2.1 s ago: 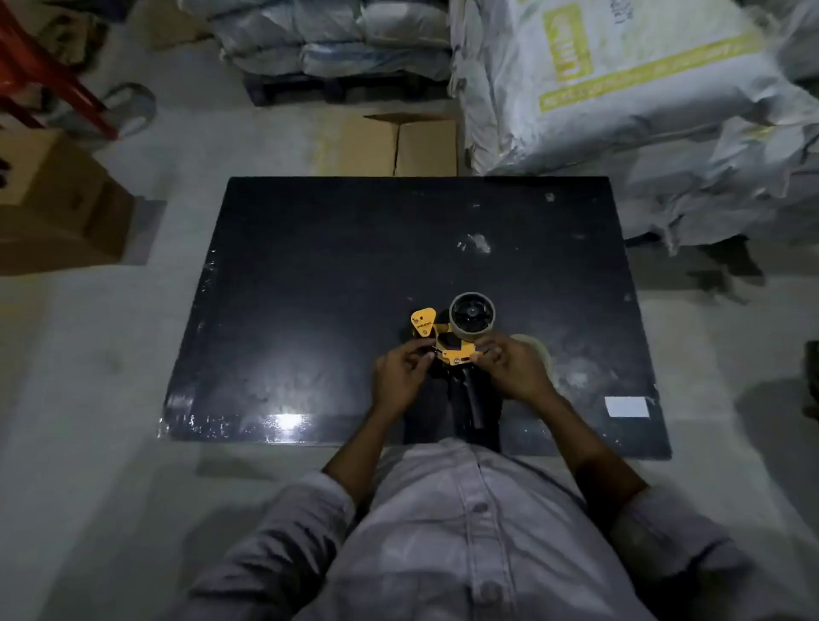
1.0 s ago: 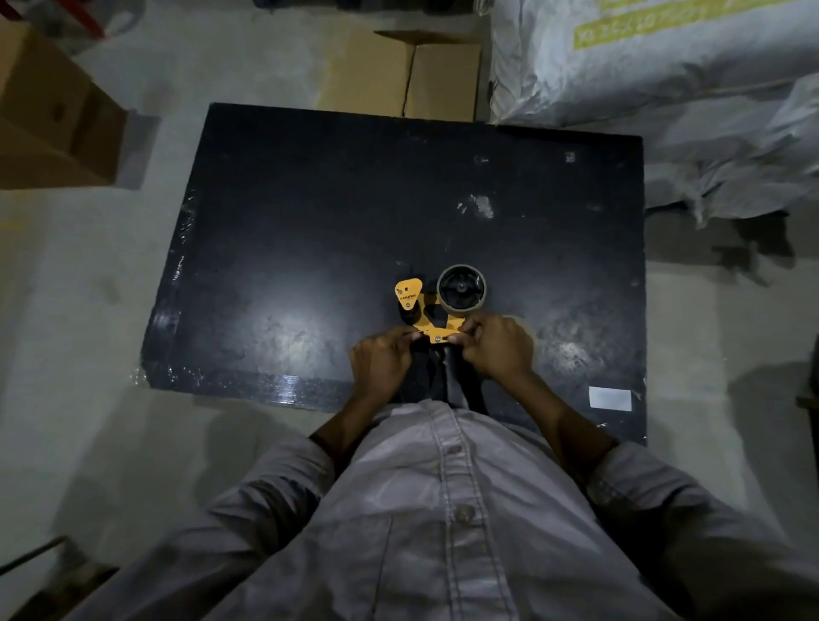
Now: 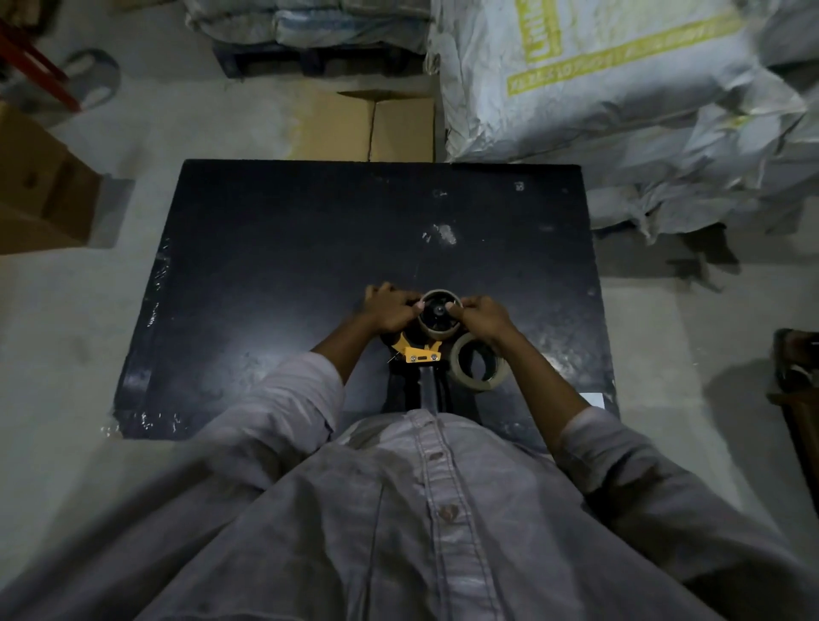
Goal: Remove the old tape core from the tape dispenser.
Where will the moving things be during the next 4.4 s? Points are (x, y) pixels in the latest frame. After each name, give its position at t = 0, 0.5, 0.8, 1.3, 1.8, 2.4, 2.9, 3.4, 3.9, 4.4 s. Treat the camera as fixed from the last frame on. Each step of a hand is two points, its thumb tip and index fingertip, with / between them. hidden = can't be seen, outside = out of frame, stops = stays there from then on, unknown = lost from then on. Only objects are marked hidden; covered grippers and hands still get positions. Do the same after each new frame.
left hand: (422, 297)/(421, 293) (431, 308)/(421, 300) (435, 310)/(421, 297) (437, 310)/(419, 305) (431, 313)/(419, 304) (430, 314)/(416, 306) stops
right hand: (449, 301)/(449, 309) (443, 313)/(445, 299) (445, 310)/(447, 306) (443, 311)/(457, 317) (442, 313)/(457, 319) (439, 312)/(454, 316) stops

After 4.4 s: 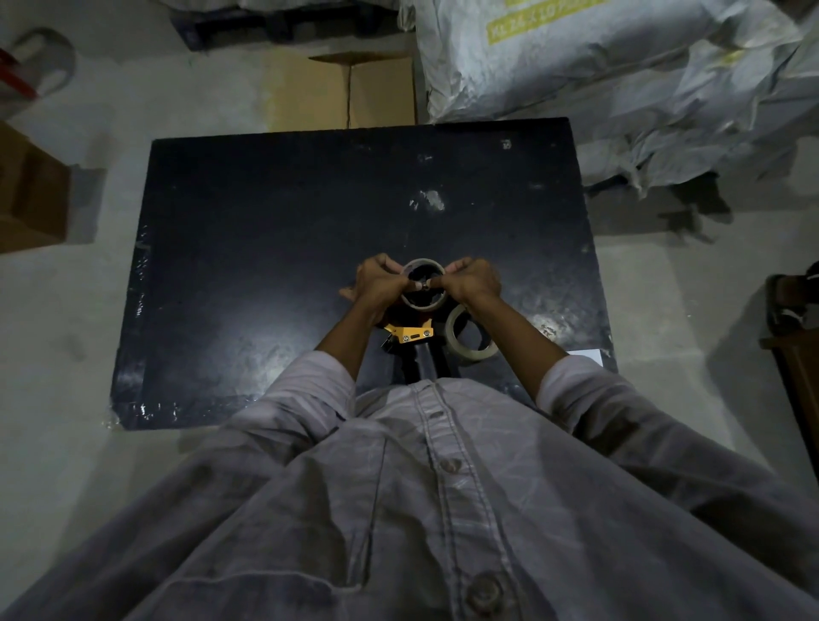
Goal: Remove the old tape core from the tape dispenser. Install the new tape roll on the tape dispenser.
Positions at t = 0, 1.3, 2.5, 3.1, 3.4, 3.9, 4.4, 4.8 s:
empty tape core: (424, 284) (425, 284) (481, 245) (477, 252) stops
clear tape roll: (472, 332) (472, 332) (472, 332) (471, 332) (471, 332) (465, 284) (459, 289) (457, 296)
left hand: (417, 286)/(400, 271) (406, 286)/(411, 276) (420, 261)/(419, 252) (405, 276)/(404, 268) (408, 283)/(407, 274) (458, 320)/(445, 257) (450, 306)/(441, 257) (447, 305)/(439, 275)
right hand: (428, 277)/(446, 273) (425, 284)/(442, 276) (493, 240)/(499, 247) (476, 367)/(462, 291) (493, 362)/(456, 297) (463, 311)/(481, 258) (462, 310)/(473, 262) (458, 324)/(468, 269)

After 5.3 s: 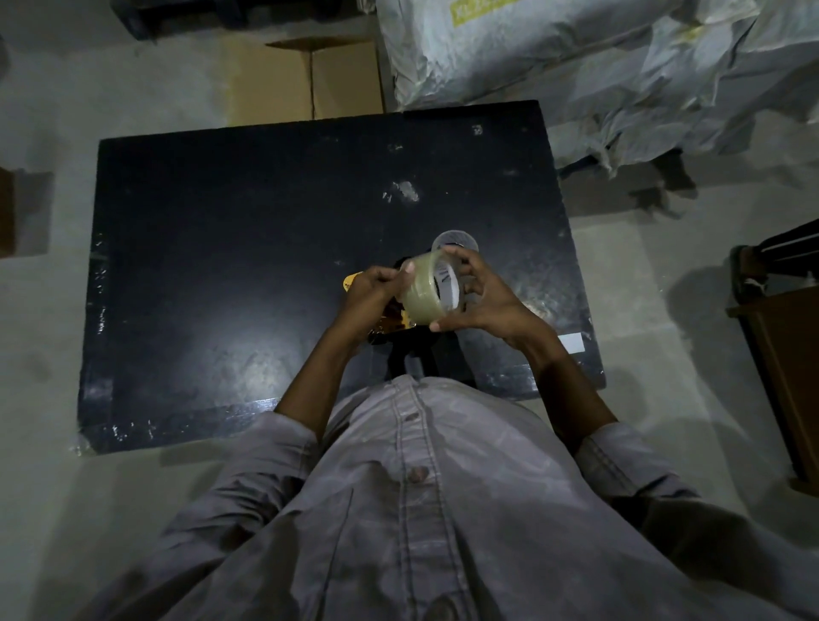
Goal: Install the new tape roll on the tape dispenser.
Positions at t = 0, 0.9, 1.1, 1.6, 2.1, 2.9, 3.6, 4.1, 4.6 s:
clear tape roll: (430, 287) (438, 273) (435, 265) (406, 277) (426, 272) (389, 278) (409, 277) (394, 277) (386, 271)
left hand: (412, 266)/(408, 280) (412, 305)/(413, 293) (423, 285)/(412, 270) (395, 251)/(410, 260) (421, 269)/(415, 279) (363, 240)/(382, 254) (401, 259)/(397, 246) (373, 242)/(405, 268) (365, 235)/(419, 284)
right hand: (435, 327)/(442, 250) (449, 246)/(438, 257) (438, 262)/(433, 265) (412, 306)/(411, 288) (437, 247)/(444, 256) (404, 296)/(409, 278) (421, 257)/(414, 261) (411, 276)/(403, 269) (403, 276)/(396, 261)

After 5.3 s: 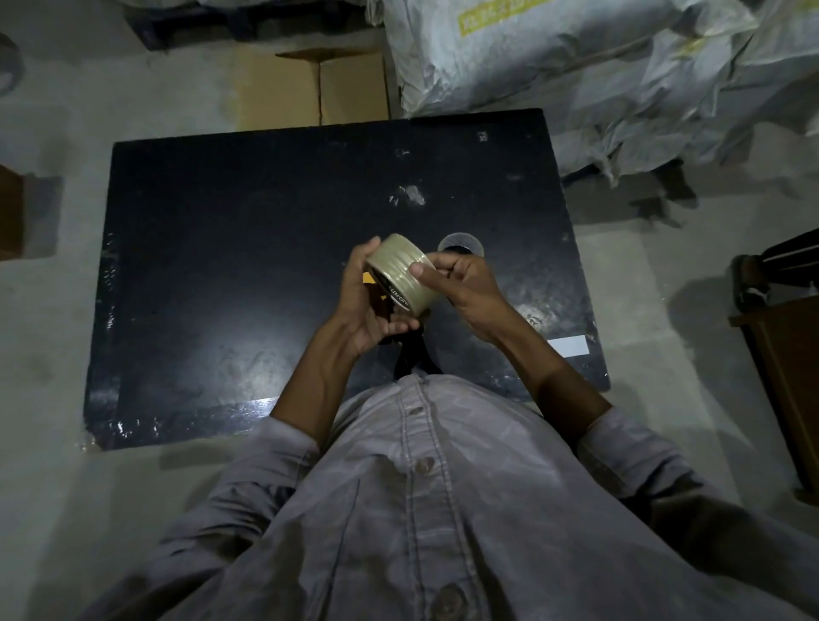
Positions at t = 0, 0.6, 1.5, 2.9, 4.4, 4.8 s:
clear tape roll: (403, 274) (410, 280) (402, 197) outside outside outside
left hand: (385, 235)/(418, 276) (409, 248)/(406, 233) (384, 126)/(391, 164) outside outside outside
right hand: (416, 265)/(407, 263) (424, 265)/(416, 267) (421, 199)/(383, 172) outside outside outside

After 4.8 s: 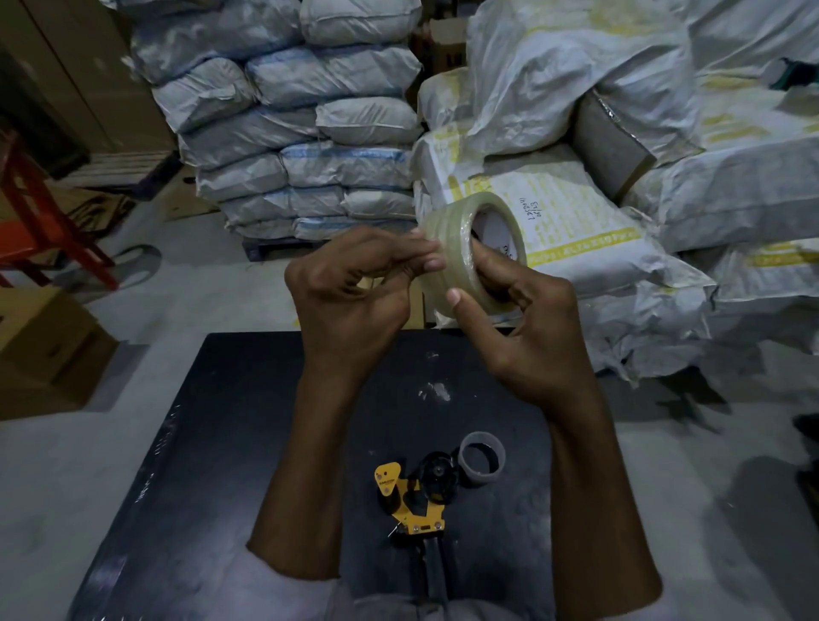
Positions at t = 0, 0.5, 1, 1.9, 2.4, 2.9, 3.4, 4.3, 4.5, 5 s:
clear tape roll: (472, 255) (476, 258) (483, 260) (496, 269) (496, 269) (490, 267) (501, 266) (527, 258) stops
left hand: (418, 244)/(416, 236) (424, 251)/(419, 254) (409, 257)/(409, 273) (444, 265)/(434, 249) (437, 272)/(430, 252) (442, 269)/(433, 236) (443, 269)/(435, 242) (463, 260)/(453, 232) stops
right hand: (460, 282)/(463, 227) (469, 288)/(465, 240) (471, 291)/(471, 249) (477, 296)/(473, 255) (473, 301)/(465, 266) (463, 290)/(462, 248) (471, 297)/(473, 248) (488, 291)/(495, 243) (488, 289)/(493, 248) (494, 291)/(495, 240)

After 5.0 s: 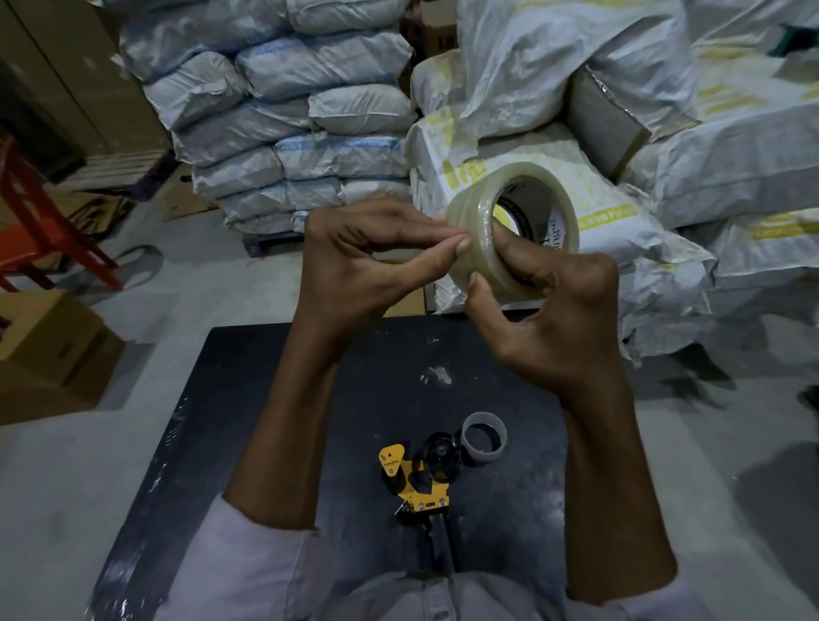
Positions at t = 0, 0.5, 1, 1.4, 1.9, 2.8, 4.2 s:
clear tape roll: (512, 232) (515, 235) (515, 240) (498, 232) (469, 225) (448, 211) (435, 209)
left hand: (450, 239)/(440, 202) (451, 234)/(444, 215) (449, 230)/(447, 217) (462, 233)/(455, 207) (466, 259)/(442, 218) (437, 238)/(405, 198) (418, 238)/(393, 201)
right hand: (481, 264)/(481, 215) (481, 263)/(485, 229) (480, 266)/(483, 238) (479, 247)/(472, 230) (492, 220)/(480, 234) (480, 246)/(455, 214) (463, 238)/(441, 206)

